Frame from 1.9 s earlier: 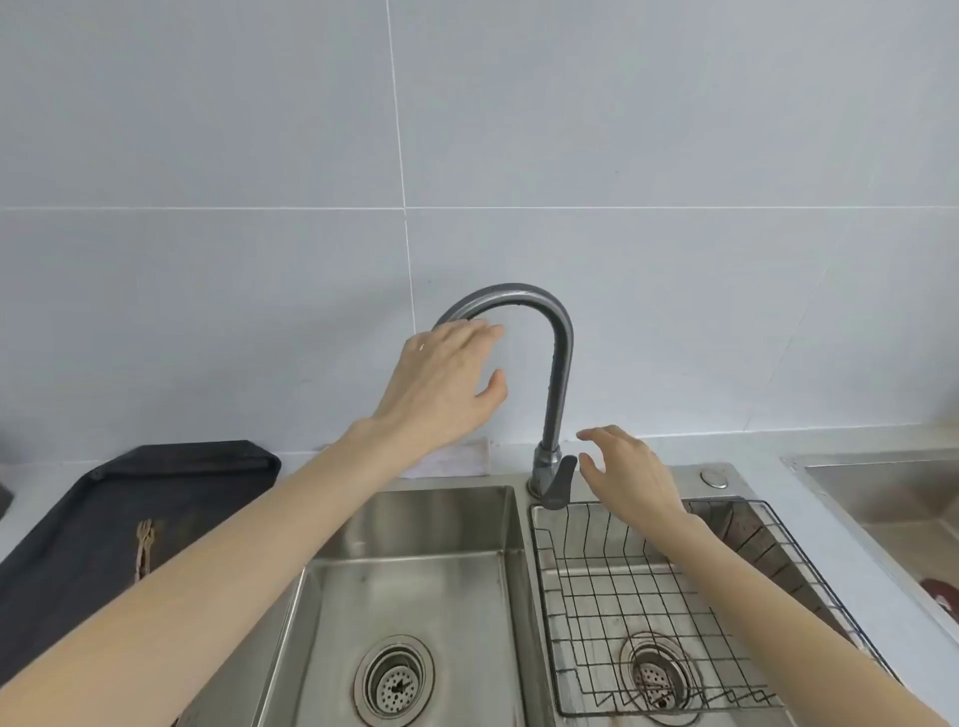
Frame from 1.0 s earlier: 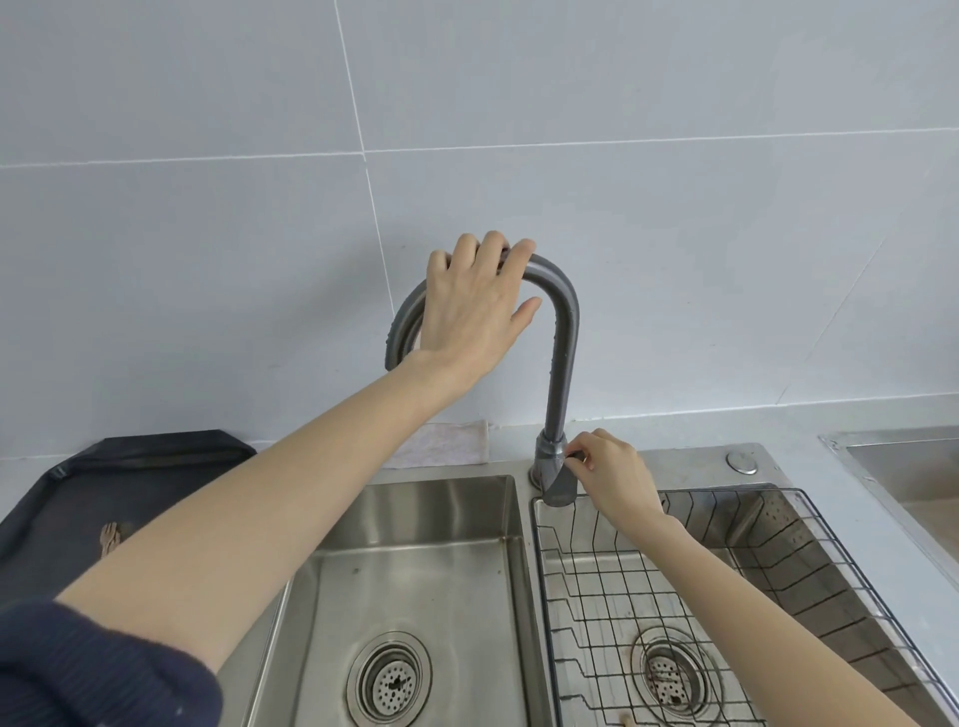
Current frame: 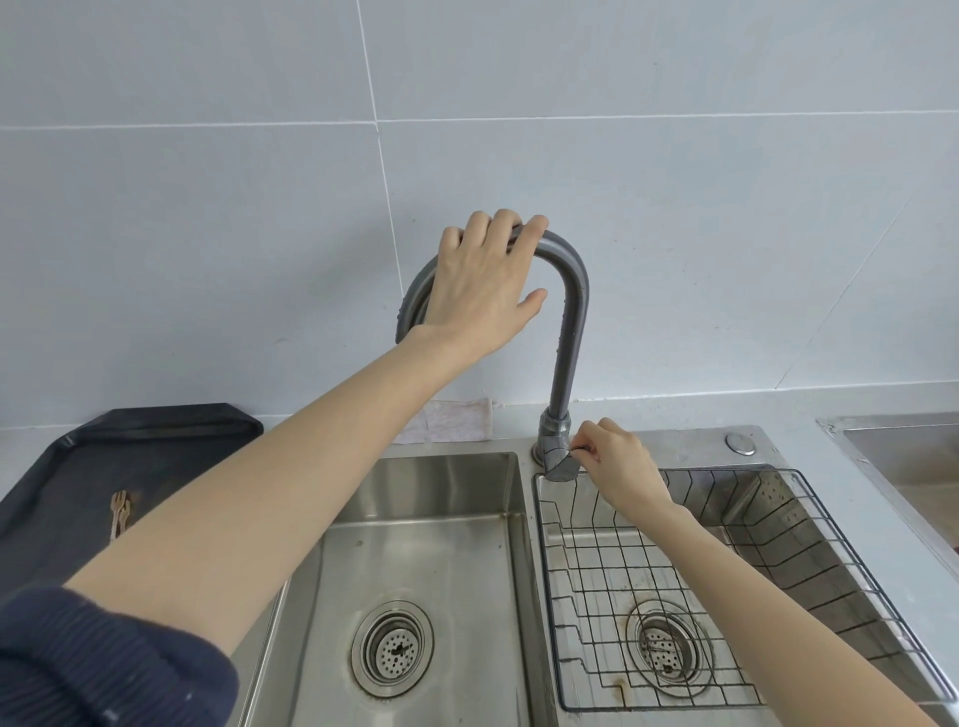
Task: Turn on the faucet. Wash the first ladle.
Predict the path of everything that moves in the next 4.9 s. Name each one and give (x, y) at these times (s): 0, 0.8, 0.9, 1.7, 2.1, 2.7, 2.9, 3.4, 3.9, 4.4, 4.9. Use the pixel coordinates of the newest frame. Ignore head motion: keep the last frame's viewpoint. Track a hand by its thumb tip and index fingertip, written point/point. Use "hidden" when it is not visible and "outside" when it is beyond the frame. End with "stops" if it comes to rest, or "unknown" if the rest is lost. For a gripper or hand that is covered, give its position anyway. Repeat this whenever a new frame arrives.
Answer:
twisted metal bar spoon with fork end: (124, 516) (124, 516) (124, 516) (124, 516) (124, 516) (136, 597) (134, 597) (136, 598) (167, 568) (272, 545) (379, 540)
left hand: (540, 278)/(535, 213) (487, 326)/(475, 232) (460, 346)/(442, 253) (185, 551)/(172, 473) (114, 583)/(116, 549) (113, 626)/(107, 646) (114, 620)/(111, 641) (125, 611)/(128, 632) (143, 604)/(153, 613) (257, 560)/(270, 564) (368, 566)/(381, 565)
right hand: (580, 445)/(577, 449) (532, 482)/(534, 423) (518, 500)/(522, 432) (302, 603)/(331, 531) (203, 600)/(221, 575) (108, 650)/(134, 649) (114, 655)/(120, 659) (112, 656)/(108, 667) (142, 642)/(149, 637) (251, 611)/(252, 624) (369, 496)/(360, 493)

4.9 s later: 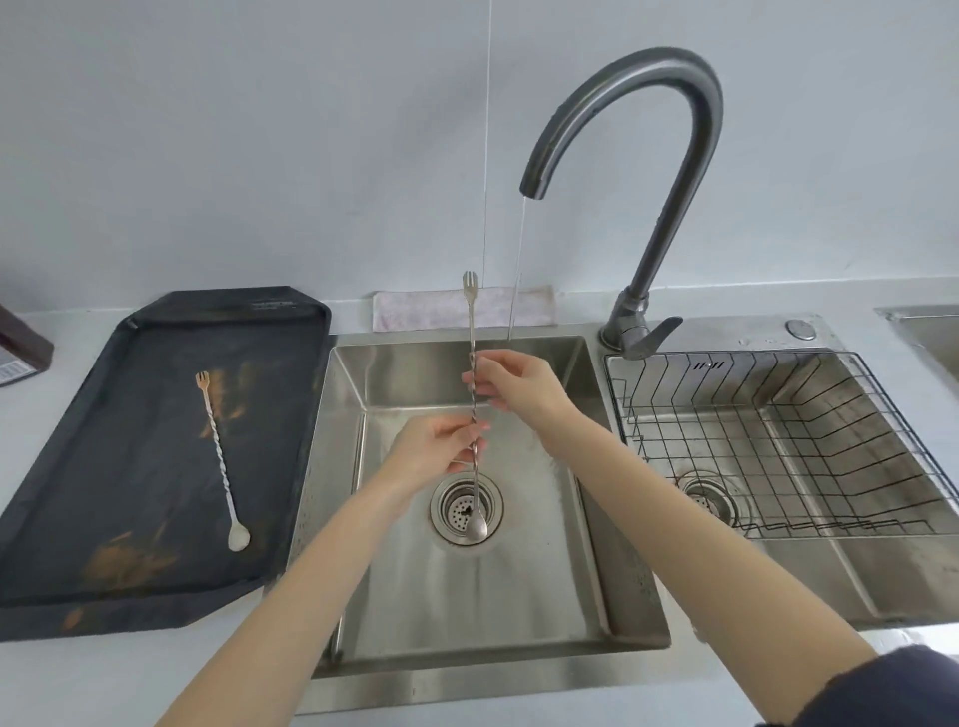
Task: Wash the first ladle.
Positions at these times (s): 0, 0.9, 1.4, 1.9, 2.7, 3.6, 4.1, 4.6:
twisted metal bar spoon with fork end: (474, 408) (504, 391) (497, 384) (497, 364) (501, 367) (519, 356) (520, 359) (522, 348)
left hand: (484, 421)/(495, 421) (497, 416)/(515, 413) (502, 404)/(511, 408) (501, 375)/(513, 378) (503, 396)/(512, 377) (524, 330)/(539, 340) (527, 295)/(526, 302) (527, 282)/(533, 281)
right hand: (480, 359)/(466, 359) (508, 304)/(516, 300) (508, 296)/(517, 290) (494, 310)/(496, 299) (518, 268)/(513, 260) (517, 381)/(520, 393) (512, 385)/(528, 403) (522, 382)/(523, 384)

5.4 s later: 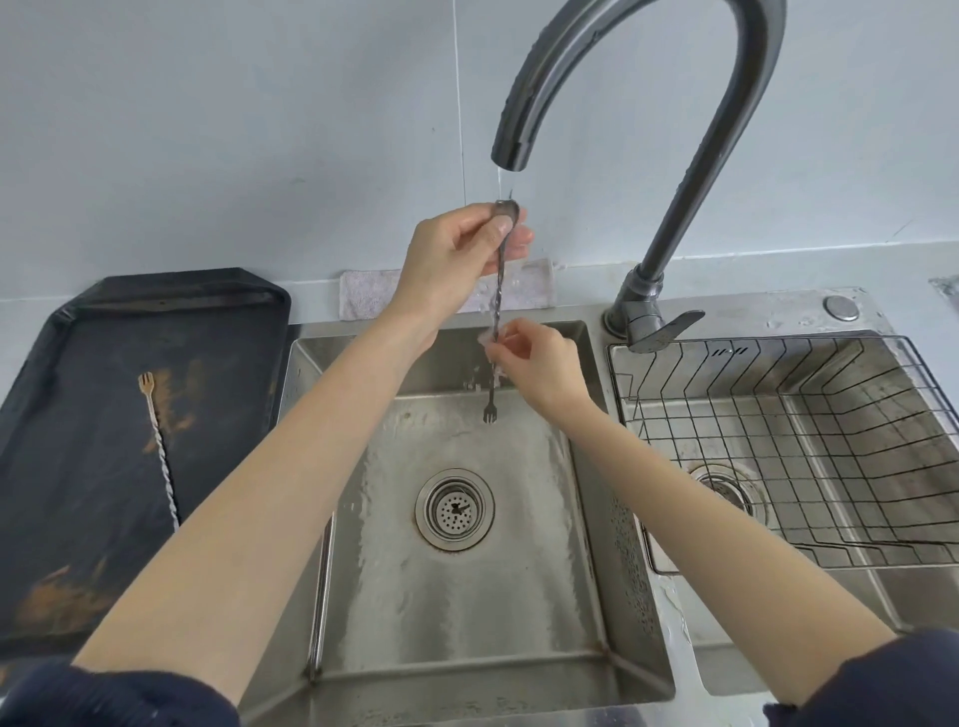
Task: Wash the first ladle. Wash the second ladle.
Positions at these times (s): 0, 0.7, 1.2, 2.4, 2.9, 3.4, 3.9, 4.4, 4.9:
twisted metal bar spoon with fork end: (498, 312) (500, 308) (444, 265) (454, 470) (456, 504) stops
left hand: (499, 222)/(519, 216) (482, 211)/(503, 213) (347, 209)/(356, 194) (368, 472)/(370, 466) (371, 484)/(381, 479) (374, 475)/(365, 465) (324, 476)/(329, 447) (160, 478)/(162, 461) (183, 483)/(163, 510)
right hand: (491, 340)/(493, 347) (494, 332)/(488, 343) (505, 299)/(497, 302) (539, 462)/(537, 461) (542, 507)/(539, 506) (529, 499)/(528, 487) (433, 496)/(433, 459) (243, 500)/(242, 492) (163, 543)/(196, 511)

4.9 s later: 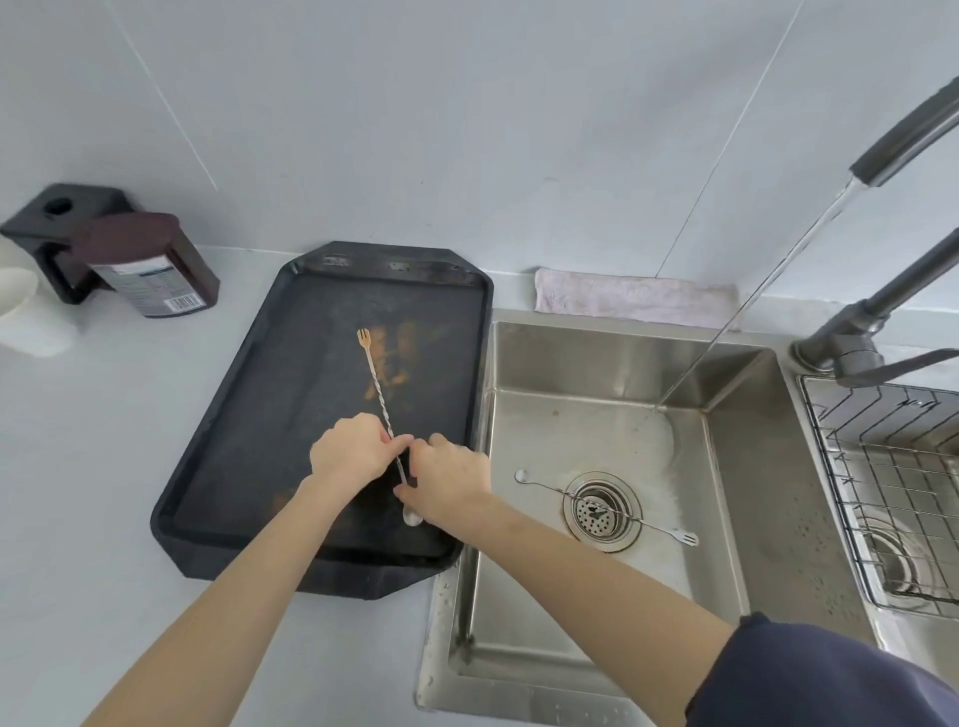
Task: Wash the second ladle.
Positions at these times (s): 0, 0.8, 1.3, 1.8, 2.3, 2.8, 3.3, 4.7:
twisted metal bar spoon with fork end: (388, 424) (424, 388) (598, 400) (658, 435) (669, 394) (684, 376) (717, 359) (712, 342)
left hand: (406, 430)/(381, 452) (432, 411)/(437, 422) (617, 428)/(619, 431) (668, 465)/(668, 466) (657, 430)/(657, 428) (672, 402)/(684, 408) (682, 401)/(718, 404) (757, 310)/(766, 313)
right hand: (398, 478)/(417, 457) (427, 462)/(435, 462) (638, 409)/(612, 406) (713, 368)/(698, 349) (734, 305)/(740, 299) (734, 295)/(746, 289) (773, 257)/(783, 259) (696, 412)/(681, 420)

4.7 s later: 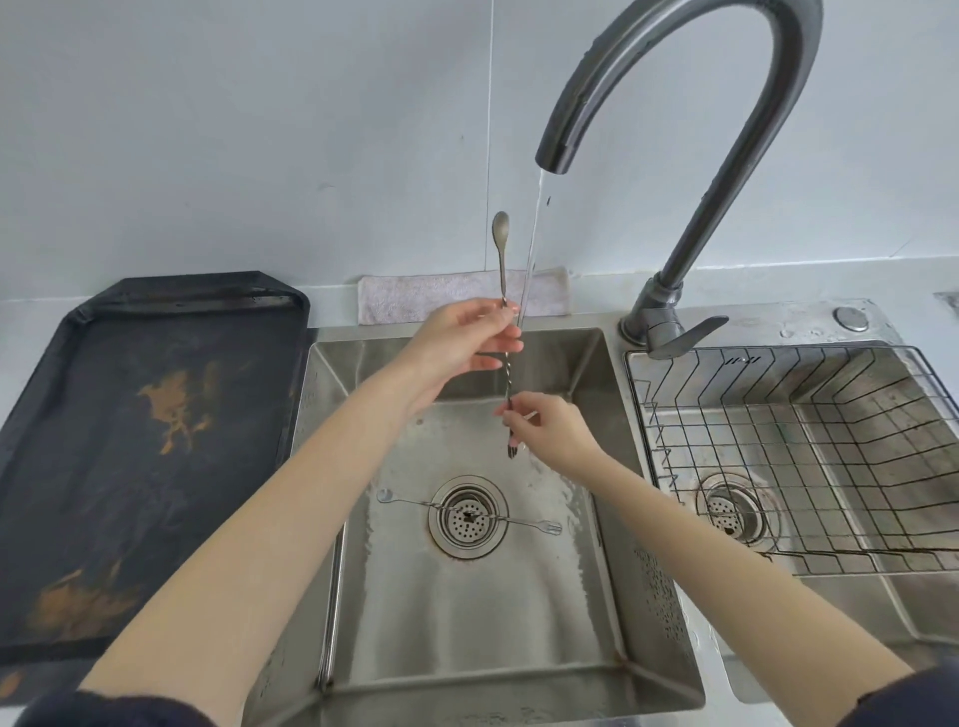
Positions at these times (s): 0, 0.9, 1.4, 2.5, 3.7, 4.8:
twisted metal bar spoon with fork end: (506, 339) (525, 343) (529, 335) (491, 267) (466, 525) (467, 538)
left hand: (515, 307)/(527, 308) (557, 251)/(541, 263) (546, 224)/(566, 235) (468, 203)/(483, 197) (392, 514)/(394, 515) (436, 503)/(424, 463)
right hand: (507, 412)/(498, 421) (525, 408)/(514, 411) (523, 402)/(518, 412) (505, 306)/(499, 315) (553, 521)/(547, 519) (544, 512)/(539, 476)

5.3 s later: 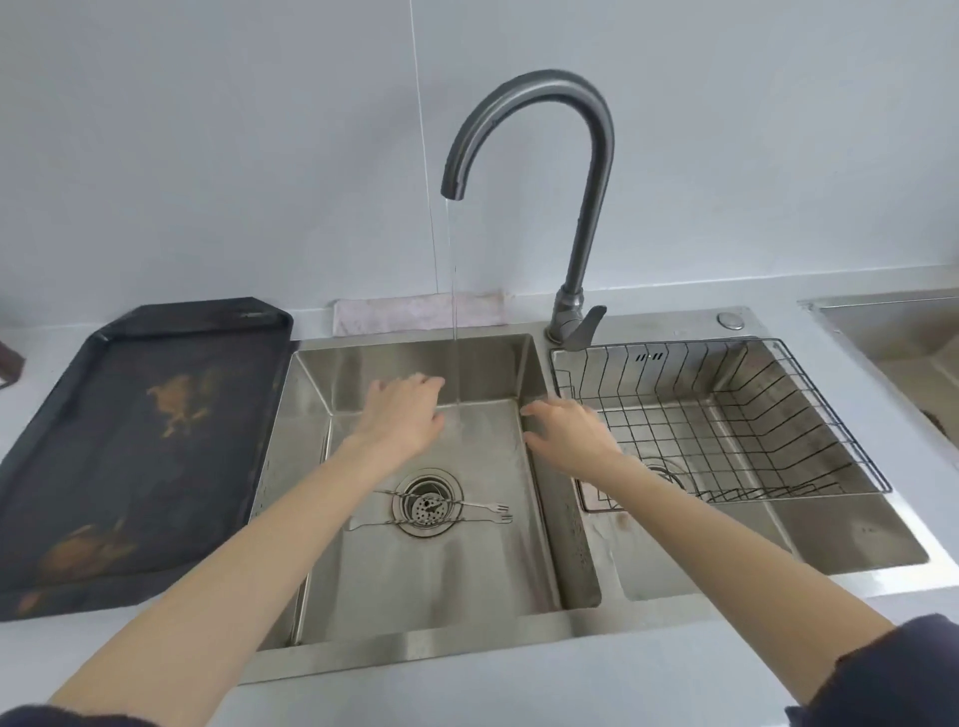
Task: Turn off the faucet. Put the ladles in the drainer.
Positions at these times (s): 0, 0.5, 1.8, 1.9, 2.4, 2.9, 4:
left hand: (443, 399)/(442, 365) (552, 217)/(555, 194) (573, 145)/(576, 92) (574, 155)/(585, 88) (530, 253)/(531, 172) (446, 356)/(430, 285) (388, 476)/(384, 446)
right hand: (532, 425)/(527, 402) (608, 334)/(595, 320) (603, 292)/(586, 291) (599, 295)/(585, 284) (553, 346)/(555, 296) (502, 403)/(502, 359) (446, 472)/(444, 466)

